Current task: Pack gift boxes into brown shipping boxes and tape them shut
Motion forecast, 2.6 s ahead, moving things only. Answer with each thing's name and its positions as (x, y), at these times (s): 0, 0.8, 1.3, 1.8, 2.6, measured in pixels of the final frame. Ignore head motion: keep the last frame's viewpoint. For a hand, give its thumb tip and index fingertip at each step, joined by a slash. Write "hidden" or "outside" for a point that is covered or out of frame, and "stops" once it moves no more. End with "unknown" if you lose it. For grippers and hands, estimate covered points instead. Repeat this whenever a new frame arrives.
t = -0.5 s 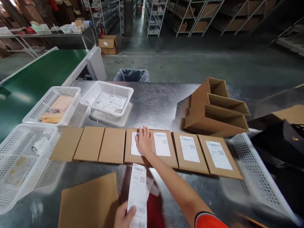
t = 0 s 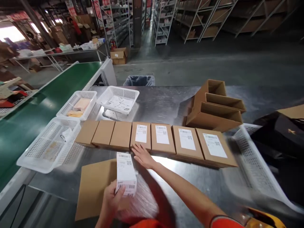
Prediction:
strip of shipping labels on backing paper: (126, 174) (117, 179) (115, 162) (104, 175) (86, 187)
white shipping label: (125, 167) (115, 160) (120, 131) (119, 130) (110, 130)
white shipping label: hidden (115, 191) (117, 149) (106, 157) (91, 168)
white shipping label: hidden hidden (112, 170) (103, 185) hidden
left hand: (125, 184)/(127, 183) (116, 152)/(117, 154) (113, 161)/(117, 164) (103, 173)/(107, 171) unknown
right hand: (132, 153)/(130, 148) (117, 147)/(117, 148) (122, 123)/(124, 122) (113, 140)/(115, 131) (93, 155)/(93, 156)

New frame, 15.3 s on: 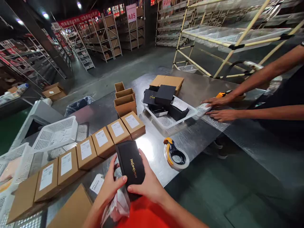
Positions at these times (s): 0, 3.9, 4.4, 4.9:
strip of shipping labels on backing paper: (116, 204) hidden hidden (87, 205)
black gift box: (130, 165) (195, 134) stops
right hand: (127, 188)/(139, 150) (199, 131)/(195, 129) (136, 164)/(136, 162) (78, 222)/(79, 201)

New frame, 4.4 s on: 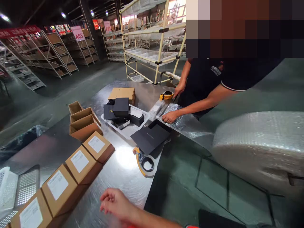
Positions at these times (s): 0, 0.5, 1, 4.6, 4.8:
right hand: (99, 208)/(100, 203) outside unknown

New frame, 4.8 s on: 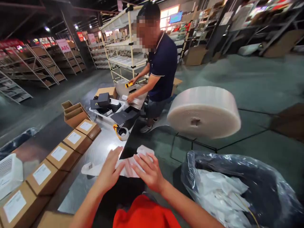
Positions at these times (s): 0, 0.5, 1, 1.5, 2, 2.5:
strip of shipping labels on backing paper: (127, 167) (151, 187) (170, 188) (156, 193) (187, 176) (237, 216)
white shipping label: hidden (156, 186) (130, 160) (148, 188) (135, 179) (125, 171)
left hand: (122, 160)/(123, 153) (150, 175)/(144, 182) (126, 152)/(125, 156) (140, 171)/(141, 167) unknown
right hand: (139, 168)/(130, 166) (158, 170)/(152, 172) (162, 165)/(160, 161) (148, 178)/(150, 185) (216, 171)/(208, 176) (226, 203)/(227, 201)

